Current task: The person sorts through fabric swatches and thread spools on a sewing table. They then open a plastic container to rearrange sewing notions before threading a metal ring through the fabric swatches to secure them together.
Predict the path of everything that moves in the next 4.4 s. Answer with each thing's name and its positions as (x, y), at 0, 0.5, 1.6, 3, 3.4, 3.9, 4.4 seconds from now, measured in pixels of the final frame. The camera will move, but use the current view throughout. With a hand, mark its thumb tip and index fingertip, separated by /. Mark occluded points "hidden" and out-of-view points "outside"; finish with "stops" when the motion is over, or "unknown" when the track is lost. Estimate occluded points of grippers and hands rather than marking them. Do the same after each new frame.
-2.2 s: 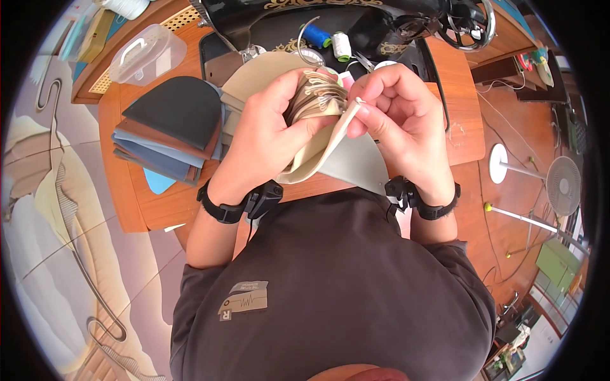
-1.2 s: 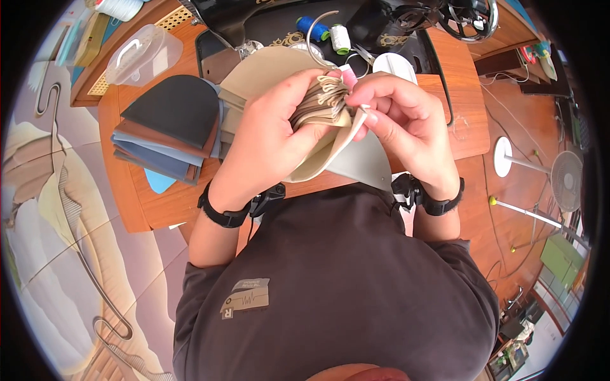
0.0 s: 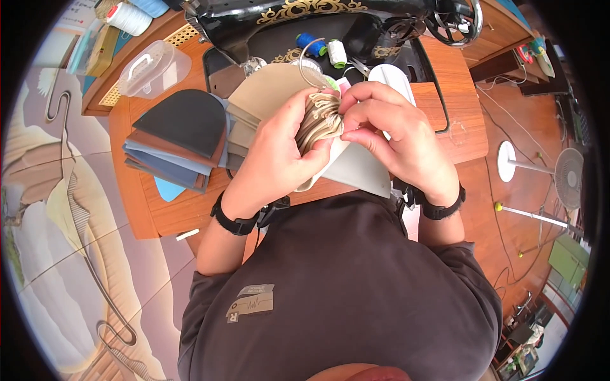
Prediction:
pale grey-green fabric swatch: (357, 170) (357, 170) (346, 140) (336, 153) (330, 144) (334, 157) (340, 154)
metal binder ring: (315, 63) (298, 58) (307, 56) (306, 59) (304, 57) (302, 60) (325, 75)
left hand: (325, 141)/(324, 92) (319, 125)/(319, 90) (301, 137)/(314, 87) (327, 134)/(319, 87) (339, 142)/(317, 83) (328, 139)/(311, 85) (320, 146)/(324, 97)
right hand: (349, 136)/(354, 129) (380, 169)/(381, 147) (359, 140)/(359, 129) (342, 131)/(348, 112) (338, 134)/(339, 122) (351, 130)/(349, 126) (375, 91)/(367, 87)

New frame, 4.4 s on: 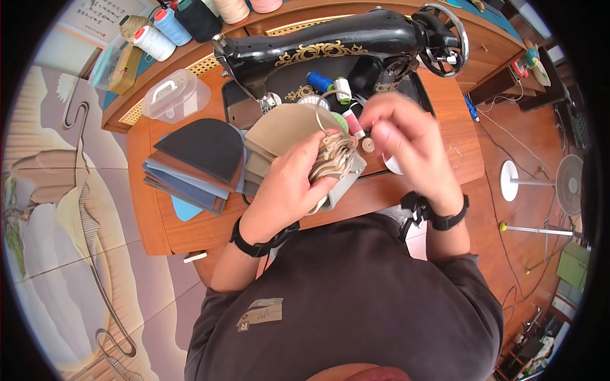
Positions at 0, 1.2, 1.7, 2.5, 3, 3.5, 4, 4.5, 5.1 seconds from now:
pale grey-green fabric swatch: (345, 181) (347, 188) (349, 190) (349, 188) (343, 185) (349, 195) hidden hidden hidden
metal binder ring: (332, 112) (359, 149) (356, 152) (365, 148) (353, 143) (366, 159) (359, 149) stops
left hand: (328, 174)/(331, 132) (339, 176)/(337, 134) (339, 174)/(340, 136) (335, 173)/(341, 127) (336, 171)/(330, 124) (340, 187)/(344, 138) (338, 176)/(335, 134) (331, 173)/(340, 132) (336, 179)/(335, 138)
right hand: (372, 127)/(366, 124) (360, 134)/(370, 155) (358, 141)/(364, 155) (366, 134)/(370, 137) (362, 136)/(359, 141) (361, 139)/(375, 164) (368, 134)/(365, 151) (362, 138)/(361, 140) (357, 133)/(359, 133)

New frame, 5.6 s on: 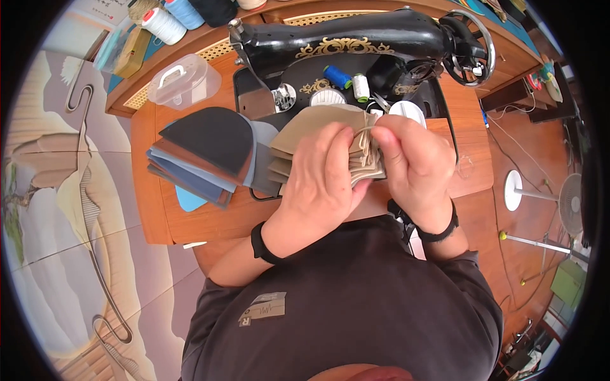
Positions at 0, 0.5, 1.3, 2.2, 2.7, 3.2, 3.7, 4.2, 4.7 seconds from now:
bunch of beige and cream fabric swatches: (324, 141) (323, 139) (291, 211) (297, 172) (308, 176) (324, 163) (316, 163) (263, 194) (208, 218)
pale grey-green fabric swatch: hidden hidden hidden hidden hidden hidden hidden (263, 194) (208, 237)
metal binder ring: (370, 145) (345, 150) (264, 170) (288, 111) (306, 121) (322, 115) (316, 139) (192, 146) (125, 204)
left hand: (361, 176)/(351, 123) (340, 209)/(297, 72) (333, 214)/(316, 112) (331, 169)/(305, 115) (339, 185)/(304, 103) (345, 183)/(302, 95) (346, 197)/(310, 124) (209, 190)/(207, 147) (156, 241)/(157, 210)
right hand: (371, 127)/(373, 124) (326, 83)/(324, 74) (250, 182)/(255, 169) (351, 56)/(308, 94) (320, 168)/(316, 130) (356, 124)/(352, 127) (338, 182)/(345, 150) (299, 224)/(296, 160) (284, 261)/(248, 171)

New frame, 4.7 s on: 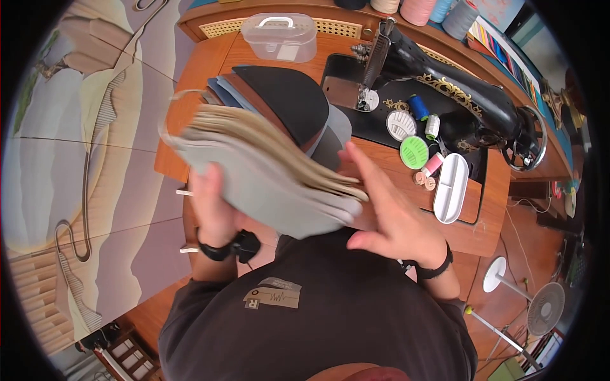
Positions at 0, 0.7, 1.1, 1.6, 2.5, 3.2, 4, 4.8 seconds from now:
bunch of beige and cream fabric swatches: (267, 171) (188, 147) (202, 140) (183, 131) (199, 129) (154, 125) (236, 116) (237, 116)
stack of black, brown and blue fabric swatches: (276, 105) (276, 105) (264, 107) (266, 103) (268, 78) (274, 107) (406, 124) (428, 171)
pale grey-green fabric swatch: (257, 190) (156, 162) (194, 143) (169, 139) (172, 146) (129, 136) (230, 114) (230, 114)
metal binder ring: (181, 112) (168, 100) (163, 96) (153, 86) (166, 82) (187, 72) (208, 64) hidden
left hand: (198, 168)/(211, 137) (142, 121)/(161, 109) (163, 112)/(183, 108) (147, 103)/(161, 97) (152, 103)/(169, 89) (116, 110)/(132, 94) (213, 81)/(224, 83) (252, 146)/(269, 129)
right hand: (342, 244)/(352, 146) (265, 159)/(272, 97) (273, 128)/(268, 88) (267, 146)/(262, 100) (306, 92)/(292, 67) (266, 143)/(254, 126) (459, 177)/(463, 128) (456, 231)/(467, 192)

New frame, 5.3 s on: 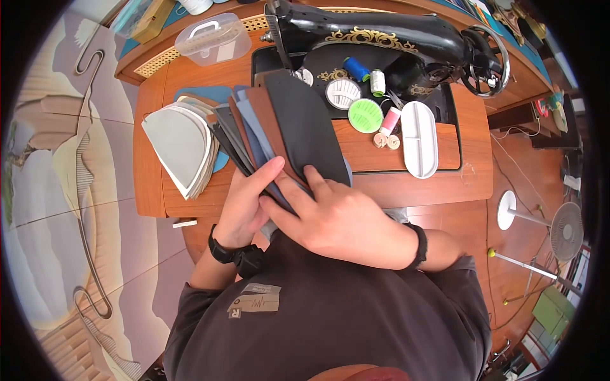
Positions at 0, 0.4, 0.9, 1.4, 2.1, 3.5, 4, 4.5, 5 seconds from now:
stack of black, brown and blue fabric swatches: (284, 138) (270, 146) (316, 143) (327, 151) (268, 192) (253, 156) (275, 145) (284, 155) (293, 159)
dark grey and blue-grey fabric swatches: (249, 142) (249, 142) (249, 142) (249, 142) (249, 142) (279, 145) (264, 160) (273, 165) (284, 172)
left hand: (272, 159)/(280, 142) (264, 185)/(256, 143) (328, 179)/(287, 94) (338, 163)/(305, 103) (266, 207)/(279, 160) (229, 115)/(254, 104) (223, 120)/(251, 112) (249, 126)/(263, 120) (275, 137)/(272, 119)
right hand: (301, 214)/(275, 194) (325, 171)/(356, 92) (337, 164)/(345, 101) (340, 173)/(333, 97) (352, 149)/(342, 126) (312, 143)/(313, 107) (329, 135)/(336, 115) (394, 103)/(392, 94) (390, 87)/(389, 86)

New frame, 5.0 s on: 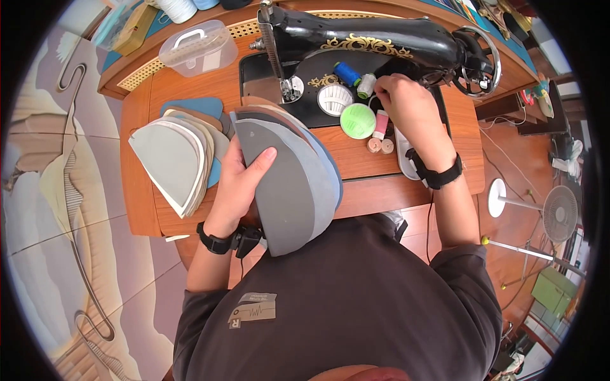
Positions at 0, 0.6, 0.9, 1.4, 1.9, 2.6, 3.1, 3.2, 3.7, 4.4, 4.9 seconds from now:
stack of black, brown and blue fabric swatches: (291, 171) (277, 155) (288, 180) (292, 178) (291, 174) (295, 182) (294, 179) (293, 179) (265, 171) (265, 171) (303, 177)
dark grey and blue-grey fabric swatches: (284, 186) (259, 168) (287, 189) (292, 188) (295, 184) (294, 196) (295, 193) (293, 193) (252, 182) (252, 182) (309, 184)
metal binder ring: (374, 103) (421, 124) (422, 161) (405, 181) (410, 174) (405, 171) (394, 168) (400, 164) (379, 163) (363, 156) (379, 149)
left hand: (272, 150)/(267, 130) (255, 144)/(262, 119) (306, 182)/(308, 145) (307, 159)/(318, 118) (323, 167)/(314, 122) (322, 185)/(321, 143) (333, 181)/(335, 134) (333, 175)/(337, 129) (361, 163)/(361, 168) (337, 158)/(343, 151) (312, 157)/(314, 132)
right hand: (383, 92)/(382, 91) (437, 111)/(435, 110) (427, 140)/(428, 138) (414, 156)/(410, 147) (410, 158)/(405, 149) (402, 167)/(397, 158) (406, 150)/(396, 146) (416, 142)/(404, 138) (382, 168)/(379, 161) (393, 133)/(379, 127) (385, 141)/(370, 145)

